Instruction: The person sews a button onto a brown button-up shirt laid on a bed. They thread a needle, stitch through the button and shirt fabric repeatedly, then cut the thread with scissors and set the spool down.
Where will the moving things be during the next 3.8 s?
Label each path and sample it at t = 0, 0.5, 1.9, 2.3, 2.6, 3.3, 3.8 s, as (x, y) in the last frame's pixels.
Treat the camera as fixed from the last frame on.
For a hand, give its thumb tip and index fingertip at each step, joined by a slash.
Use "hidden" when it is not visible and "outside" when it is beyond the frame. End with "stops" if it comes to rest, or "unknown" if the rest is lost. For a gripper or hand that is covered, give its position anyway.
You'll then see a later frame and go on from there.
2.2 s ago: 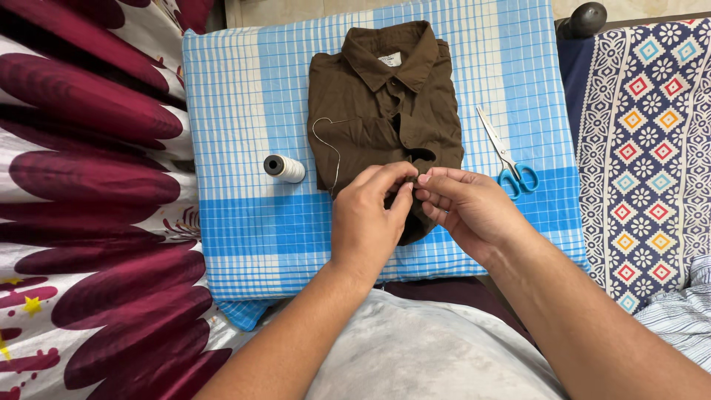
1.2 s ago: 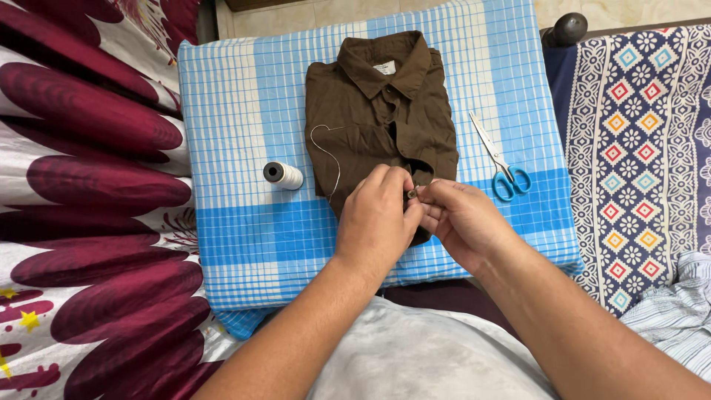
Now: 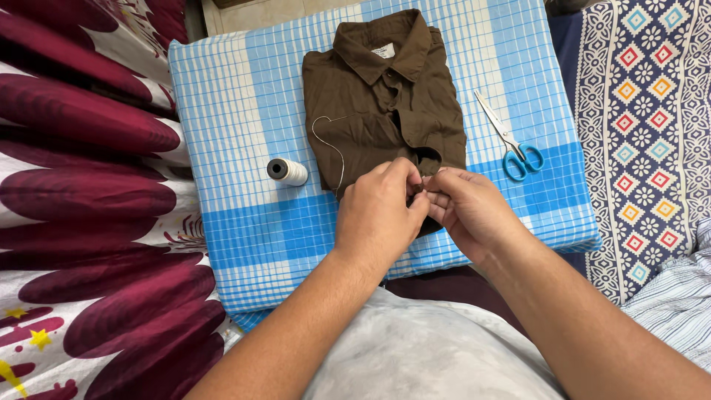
left hand: (422, 197)/(410, 185) (428, 200)/(409, 192) (432, 180)/(421, 164) (438, 178)/(434, 164) (426, 173)/(428, 163) (424, 182)/(425, 161) (415, 173)/(409, 167)
right hand: (433, 177)/(431, 186) (431, 182)/(438, 191) (433, 175)/(428, 174) (440, 169)/(442, 174) (438, 168)/(437, 163) (435, 178)/(438, 173) (427, 171)/(438, 178)

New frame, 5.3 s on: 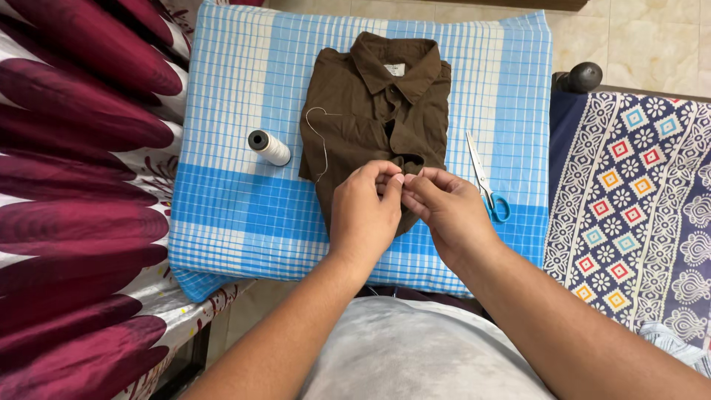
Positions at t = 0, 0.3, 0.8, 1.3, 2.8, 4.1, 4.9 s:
left hand: (399, 177)/(398, 176) (392, 182)/(390, 177) (397, 182)/(398, 177) (397, 179)/(395, 177) (383, 179)/(391, 181) (391, 197)/(398, 179) (395, 193)/(393, 181)
right hand: (410, 177)/(411, 182) (403, 182)/(403, 182) (412, 184)/(412, 180) (411, 183)/(413, 182) (396, 195)/(393, 186) (397, 196)/(398, 187) (407, 195)/(409, 189)

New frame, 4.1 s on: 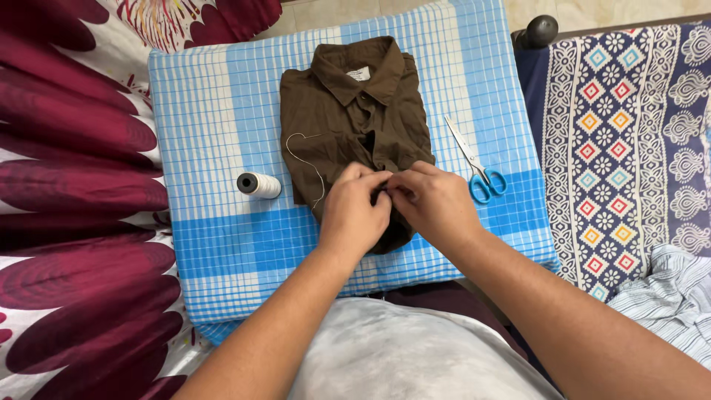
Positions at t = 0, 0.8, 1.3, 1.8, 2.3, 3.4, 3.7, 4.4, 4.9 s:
needle with white thread: (299, 147) (299, 147) (299, 147) (299, 147) (299, 147) (299, 147) (299, 147) (299, 147) (317, 160)
left hand: (387, 195)/(390, 175) (390, 190)/(386, 179) (386, 180)/(382, 171) (385, 214)/(376, 197) (368, 236)/(367, 219) (386, 197)/(384, 181) (396, 205)/(397, 189) (391, 232)/(398, 219) (372, 225)/(367, 211)
right hand: (394, 192)/(392, 183) (402, 189)/(403, 182) (397, 188)/(395, 179) (391, 203)/(392, 191) (418, 233)/(403, 204) (399, 200)/(388, 189) (381, 130)/(377, 119) (366, 148)/(363, 137) (355, 137)/(357, 133)

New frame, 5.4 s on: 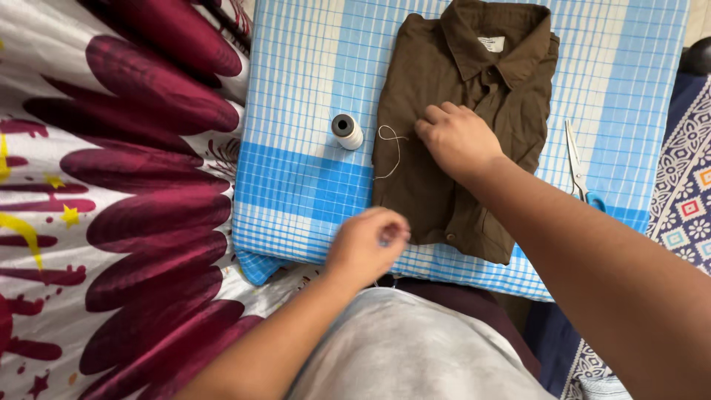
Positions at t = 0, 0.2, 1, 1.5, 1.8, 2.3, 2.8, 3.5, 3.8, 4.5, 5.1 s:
white thread spool: (348, 131) (348, 131) (433, 133) (456, 174) (487, 201) (445, 186) (473, 167) (498, 220) (436, 150) (513, 205) (495, 181)
needle with white thread: (393, 138) (403, 133) (468, 159) (563, 147) (588, 116) (563, 142) (540, 155) (590, 142) (526, 161) (592, 151) (595, 100)
left hand: (402, 238)/(398, 228) (343, 183)/(310, 162) (414, 120)/(436, 130) (458, 182)/(453, 187) (482, 228)/(476, 204) (458, 170)/(457, 168) (476, 187)/(484, 165) (474, 239)/(493, 209) (450, 118)/(440, 130) (498, 232)/(500, 207) (487, 162)/(482, 176)
right hand: (430, 136)/(426, 132) (431, 138)/(432, 135) (456, 186)/(442, 171) (507, 129)/(498, 131) (585, 33)/(581, 34) (496, 145)/(482, 145) (528, 112)/(525, 112) (542, 66)/(537, 65) (504, 123)/(501, 123) (539, 81)/(537, 84) (537, 77)/(532, 76)

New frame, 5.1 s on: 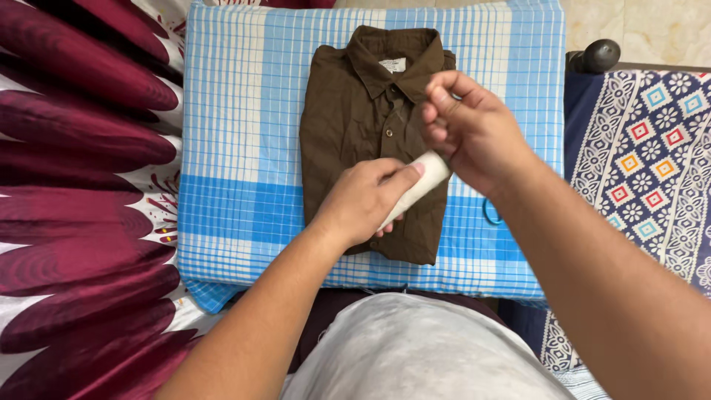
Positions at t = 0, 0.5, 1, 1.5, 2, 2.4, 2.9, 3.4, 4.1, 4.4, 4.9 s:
white thread spool: (412, 187) (409, 186) (352, 167) (373, 163) (401, 183) (368, 117) (376, 196) (358, 168) (379, 142) (353, 144) (347, 159)
needle with white thread: (429, 109) (398, 105) (409, 179) (413, 159) (406, 112) (424, 130) (359, 152) (381, 155) (429, 125) (423, 140) (374, 165)
left hand: (411, 170)/(415, 183) (413, 209)/(406, 192) (373, 164)/(370, 166) (401, 167)/(396, 154) (394, 207)/(397, 181) (391, 118)/(391, 117) (389, 157)/(389, 173) (374, 157)/(373, 157) (402, 126)/(405, 131) (339, 120)/(376, 110) (373, 148)/(368, 145)
right hand: (437, 89)/(433, 89) (409, 103)/(402, 104) (428, 144)/(423, 144) (428, 122)/(424, 124) (420, 108)/(413, 107) (452, 95)/(453, 95) (366, 148)/(364, 157) (386, 147)/(377, 158) (445, 80)/(445, 77) (450, 100)/(448, 103) (395, 101)/(390, 110)

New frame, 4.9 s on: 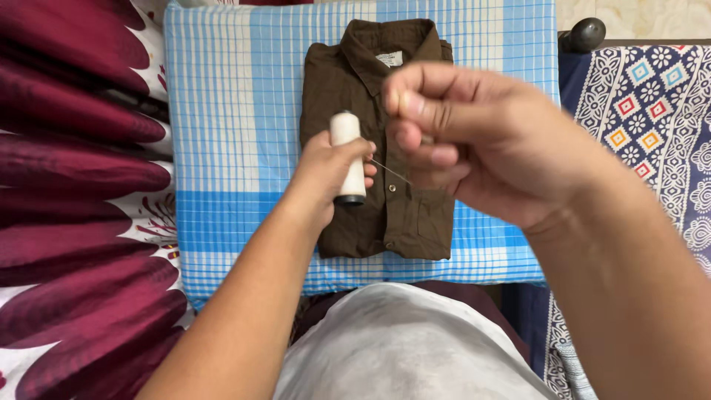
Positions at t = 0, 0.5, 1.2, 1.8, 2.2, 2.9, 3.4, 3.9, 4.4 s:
white thread spool: (348, 159) (382, 160) (408, 173) (372, 139) (368, 130) (357, 123) (379, 126) (334, 104) (382, 148)
needle with white thread: (396, 169) (435, 137) (434, 86) (388, 145) (384, 141) (385, 132) (402, 139) (397, 145) (418, 134)
left hand: (374, 146)/(366, 142) (413, 151)/(412, 147) (410, 159)/(415, 181) (354, 130)/(377, 133) (380, 145)/(363, 115) (373, 153)/(361, 109) (377, 156)/(376, 118) (316, 98)/(347, 106) (398, 177)/(388, 175)
right hand: (414, 102)/(409, 112) (448, 95)/(447, 98) (437, 67)/(434, 68) (393, 144)/(385, 149) (389, 141)/(383, 142) (400, 137)/(395, 138) (409, 127)/(401, 130) (427, 142)/(422, 144) (435, 122)/(430, 125)

